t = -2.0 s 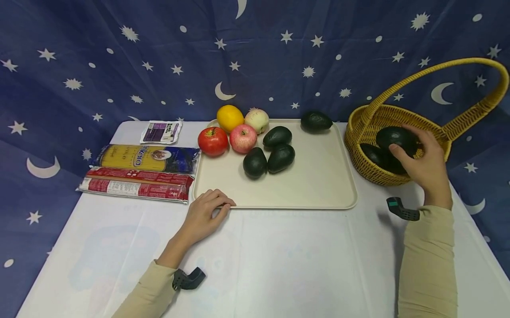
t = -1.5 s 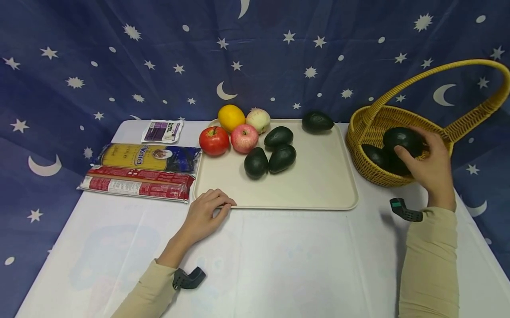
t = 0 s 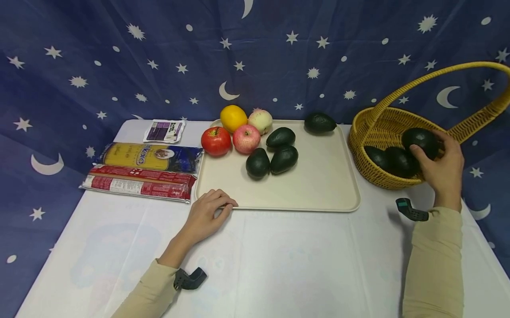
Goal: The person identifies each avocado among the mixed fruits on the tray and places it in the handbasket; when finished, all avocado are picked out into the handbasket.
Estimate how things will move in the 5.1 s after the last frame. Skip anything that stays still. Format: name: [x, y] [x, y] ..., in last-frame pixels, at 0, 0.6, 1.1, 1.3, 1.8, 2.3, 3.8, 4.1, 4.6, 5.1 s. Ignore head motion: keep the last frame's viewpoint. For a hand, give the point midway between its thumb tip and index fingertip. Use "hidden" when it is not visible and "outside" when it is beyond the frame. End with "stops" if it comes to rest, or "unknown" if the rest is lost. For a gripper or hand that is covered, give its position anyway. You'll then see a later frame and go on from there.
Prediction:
dark green avocado: [421, 143] [423, 147] [415, 150] [414, 150] [417, 155] stops
right hand: [423, 138] [424, 142] [417, 143] [416, 143] [414, 142] [403, 147] [347, 157] [333, 160] [308, 162] [291, 160]

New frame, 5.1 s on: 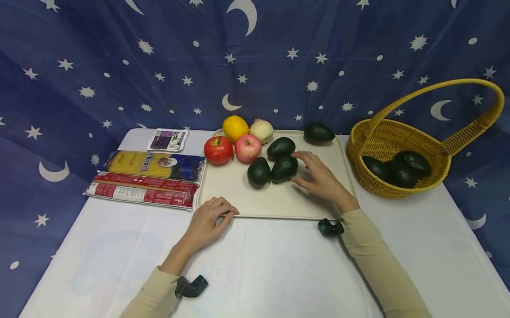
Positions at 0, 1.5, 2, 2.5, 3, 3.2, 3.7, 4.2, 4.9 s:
dark green avocado: [284, 169] [303, 176] [315, 171] [324, 167] [333, 162] [338, 160] [351, 156] [362, 153] [373, 148]
right hand: [292, 168] [302, 177] [315, 172] [323, 167] [334, 160] [338, 158] [351, 153] [361, 151] [373, 147]

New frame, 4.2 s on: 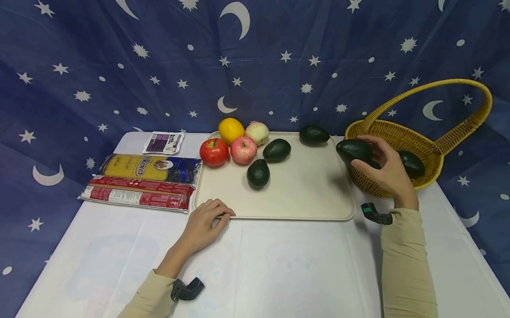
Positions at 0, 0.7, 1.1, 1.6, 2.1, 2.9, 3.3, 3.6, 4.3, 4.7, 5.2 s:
dark green avocado: [355, 153] [366, 148] [375, 147] [379, 144] [378, 141] [374, 143] [371, 142] [367, 142] [368, 146] [366, 150] [366, 150]
right hand: [355, 151] [366, 147] [376, 146] [380, 143] [380, 141] [376, 139] [370, 137] [364, 139] [361, 143] [376, 134] [376, 139]

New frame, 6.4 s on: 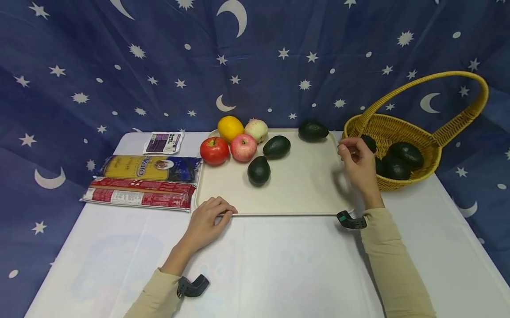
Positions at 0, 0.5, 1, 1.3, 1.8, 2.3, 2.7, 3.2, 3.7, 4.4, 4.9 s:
dark green avocado: [258, 171] [258, 171] [258, 171] [258, 171] [258, 171] [259, 172] [261, 171] [275, 158] [288, 156] [310, 154] [329, 150]
right hand: [339, 144] [323, 149] [298, 159] [286, 163] [261, 171] [253, 175] [256, 172] [271, 158] [283, 153] [309, 152] [330, 147]

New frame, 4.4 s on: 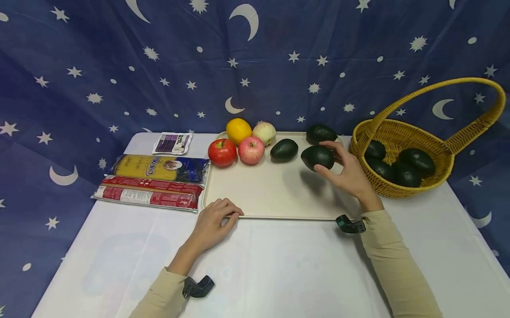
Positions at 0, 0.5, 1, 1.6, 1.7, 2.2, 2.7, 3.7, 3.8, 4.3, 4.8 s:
dark green avocado: [318, 158] [337, 154] [355, 153] [373, 153] [377, 153] [392, 151] [397, 146] [404, 149] [404, 150] [400, 153] [397, 155]
right hand: [317, 156] [339, 152] [358, 151] [377, 150] [381, 150] [400, 147] [403, 143] [403, 145] [403, 145] [395, 149] [394, 149]

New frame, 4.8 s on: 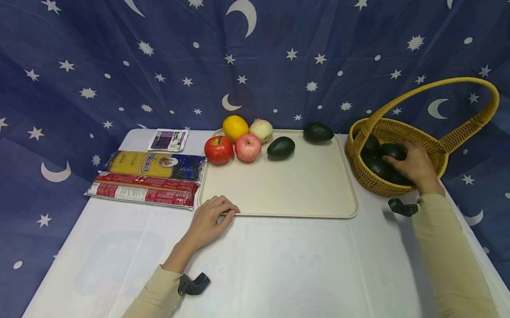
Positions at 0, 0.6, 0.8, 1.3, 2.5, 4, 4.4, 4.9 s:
dark green avocado: [280, 148] [280, 148] [280, 148] [280, 148] [280, 148] [280, 149] [283, 150] [291, 153]
right hand: [390, 148] [387, 148] [385, 149] [375, 153] [327, 159] [277, 148] [279, 150] [286, 153]

